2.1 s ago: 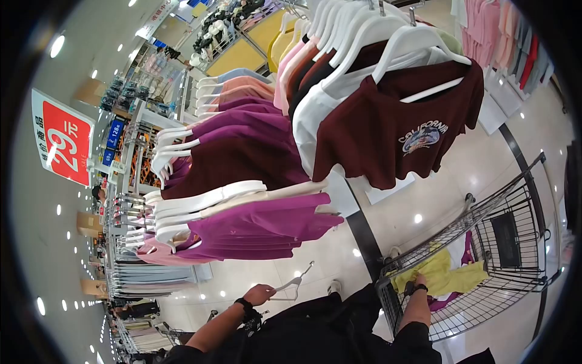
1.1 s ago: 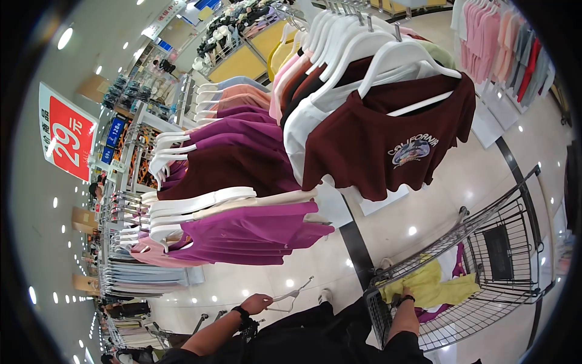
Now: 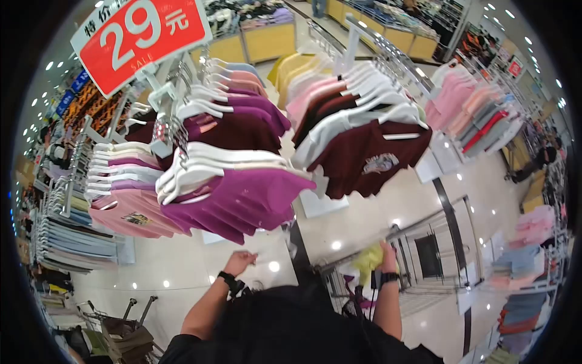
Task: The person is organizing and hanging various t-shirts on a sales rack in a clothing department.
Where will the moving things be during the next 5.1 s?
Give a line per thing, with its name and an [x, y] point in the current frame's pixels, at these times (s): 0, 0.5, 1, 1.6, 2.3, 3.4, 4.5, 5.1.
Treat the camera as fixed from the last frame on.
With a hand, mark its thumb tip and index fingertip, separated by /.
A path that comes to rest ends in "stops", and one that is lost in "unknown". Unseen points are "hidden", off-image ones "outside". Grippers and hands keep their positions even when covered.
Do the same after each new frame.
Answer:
yellow-green t-shirt: [367, 261] [330, 245] [261, 259] [259, 256] [268, 259] [244, 268] [250, 279] [253, 272]
white plastic hanger: [277, 250] [267, 234] [260, 224] [242, 222] [241, 241] [216, 261] [210, 261] [222, 257]
left hand: [255, 255]/[252, 262] [240, 255]/[238, 262] [252, 265]/[252, 246] [221, 259]/[218, 256] [224, 274]/[218, 273] [204, 274]/[205, 270] [247, 251]/[247, 239] [241, 247]/[239, 241]
right hand: [381, 245]/[378, 239] [351, 232]/[360, 205] [240, 255]/[241, 244] [305, 229]/[302, 217] [295, 211]/[287, 211] [239, 242]/[239, 235] [235, 258]/[230, 249] [247, 249]/[242, 241]

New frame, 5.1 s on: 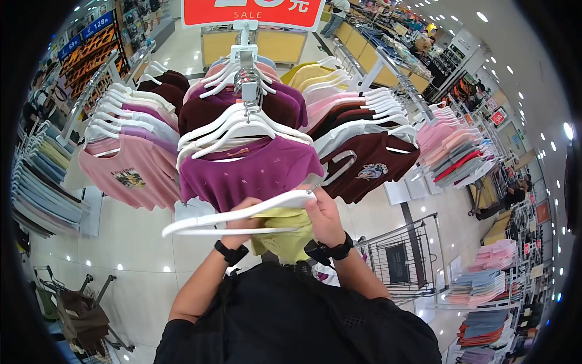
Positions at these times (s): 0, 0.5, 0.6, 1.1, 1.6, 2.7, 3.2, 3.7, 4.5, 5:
yellow-green t-shirt: [284, 233] [269, 234] [269, 234] [260, 232] [246, 227] [270, 219] [264, 220] [263, 210] [272, 218] [270, 217]
white plastic hanger: [273, 207] [285, 212] [284, 212] [277, 214] [267, 209] [281, 207] [271, 195] [291, 177] [252, 204] [250, 191]
left hand: [261, 215]/[260, 208] [207, 221]/[197, 223] [203, 223]/[193, 224] [221, 226]/[208, 229] [287, 256]/[278, 257] [228, 237]/[220, 239] [228, 230]/[220, 231] [200, 224]/[199, 221] [234, 221]/[229, 221] [234, 216]/[232, 215]
right hand: [306, 199]/[296, 194] [316, 209]/[313, 206] [314, 210]/[313, 207] [298, 215]/[300, 209] [274, 209]/[276, 204] [321, 191]/[315, 190] [306, 195]/[303, 195] [333, 180]/[330, 184] [308, 183]/[314, 186] [325, 180]/[326, 173]

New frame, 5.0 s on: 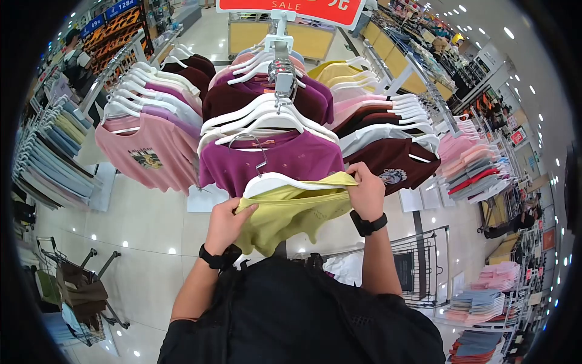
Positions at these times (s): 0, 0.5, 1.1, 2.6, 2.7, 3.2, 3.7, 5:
yellow-green t-shirt: [291, 211] [286, 208] [278, 177] [266, 170] stops
white plastic hanger: [273, 183] [279, 188] [286, 123] [277, 123] stops
white plastic hanger: hidden hidden hidden [258, 105] [261, 104] [247, 97] hidden [272, 249]
left hand: [253, 207]/[251, 206] [261, 211]/[261, 206] [256, 136]/[253, 123] [227, 116]/[230, 113] [230, 119]/[233, 117] [220, 103]/[219, 96] [193, 170]/[194, 169] [257, 254]/[253, 253]
right hand: [349, 180]/[351, 173] [301, 204]/[311, 199] [335, 152]/[339, 148] [343, 223]/[342, 222] [342, 225]/[340, 225] [345, 229]/[343, 227] [342, 228]/[340, 228] [329, 269]/[327, 269]

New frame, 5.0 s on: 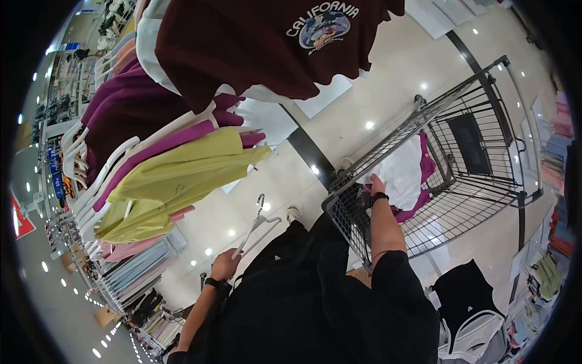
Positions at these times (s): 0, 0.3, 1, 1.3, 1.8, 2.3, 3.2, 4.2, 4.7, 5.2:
white printed t-shirt: [398, 173] [399, 175] [350, 213] [229, 298] [157, 301] [141, 300] [160, 309] [175, 292] [172, 297] [171, 291]
white plastic hanger: [258, 231] [257, 228] [257, 212] [242, 207] [142, 233] [118, 259] [131, 261] [124, 273] [128, 265] [146, 271]
left hand: [240, 255]/[240, 251] [239, 256]/[240, 253] [244, 249]/[244, 231] [234, 260]/[225, 236] [162, 270]/[161, 263] [147, 290]/[146, 283] [151, 297]/[152, 295] [151, 306]/[151, 304] [150, 303]/[152, 301] [159, 307]/[161, 307]
right hand: [371, 176]/[370, 176] [377, 172]/[375, 175] [372, 213]/[373, 195] [245, 321]/[238, 286] [203, 268]/[200, 252] [181, 265]/[170, 227] [253, 204]/[254, 203] [246, 226]/[244, 216] [257, 235]/[250, 224] [235, 201]/[237, 195]

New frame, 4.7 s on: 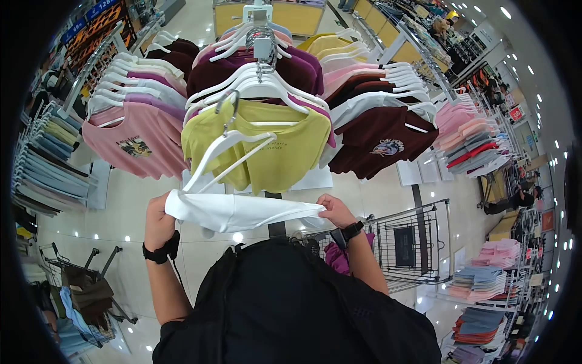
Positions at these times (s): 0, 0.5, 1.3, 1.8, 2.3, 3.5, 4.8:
white printed t-shirt: [241, 212] [253, 207] [274, 214] [307, 203] [302, 218] [275, 177] [259, 145]
white plastic hanger: [229, 148] [258, 169] [297, 169] [296, 173] [322, 173] [294, 110] [261, 96]
left hand: [180, 204]/[187, 203] [194, 214]/[199, 217] [221, 202]/[226, 197] [291, 209]/[290, 188] [273, 188]/[272, 183] [232, 142]/[224, 137] [215, 116]/[208, 111]
right hand: [318, 214]/[320, 205] [321, 186]/[320, 185] [331, 179]/[326, 185] [322, 194]/[320, 195] [346, 200]/[342, 201] [333, 138]/[334, 123] [290, 105]/[292, 99]

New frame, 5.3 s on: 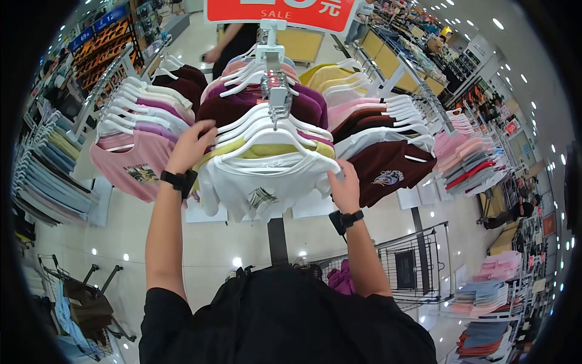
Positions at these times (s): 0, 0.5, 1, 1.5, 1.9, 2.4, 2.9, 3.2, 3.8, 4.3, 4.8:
purple t-shirt: [342, 278] [342, 278] [342, 278] [342, 278] [342, 278] [349, 281] [371, 255] [355, 247] [339, 249] [305, 272] [271, 251]
white plastic hanger: [250, 116] [239, 112] [249, 208] [257, 259] [265, 257] [276, 257] [323, 232] [355, 235] [367, 226] [360, 257] [308, 202]
left hand: [213, 132]/[213, 127] [207, 121]/[206, 113] [188, 185]/[188, 179] [245, 255]/[245, 245] [252, 261]/[251, 256] [263, 262]/[260, 258] [307, 245]/[309, 240] [331, 248]/[343, 237] [321, 239]/[333, 241] [302, 263]/[323, 268] [250, 237]/[267, 233]
right hand: [330, 173]/[336, 164] [355, 233]/[354, 231] [344, 237]/[342, 236] [363, 263]/[361, 263] [347, 289]/[346, 290] [361, 280]/[359, 281] [362, 257]/[358, 257] [348, 259]/[341, 260] [351, 241]/[352, 239] [283, 248]/[276, 249] [276, 258]/[266, 251]

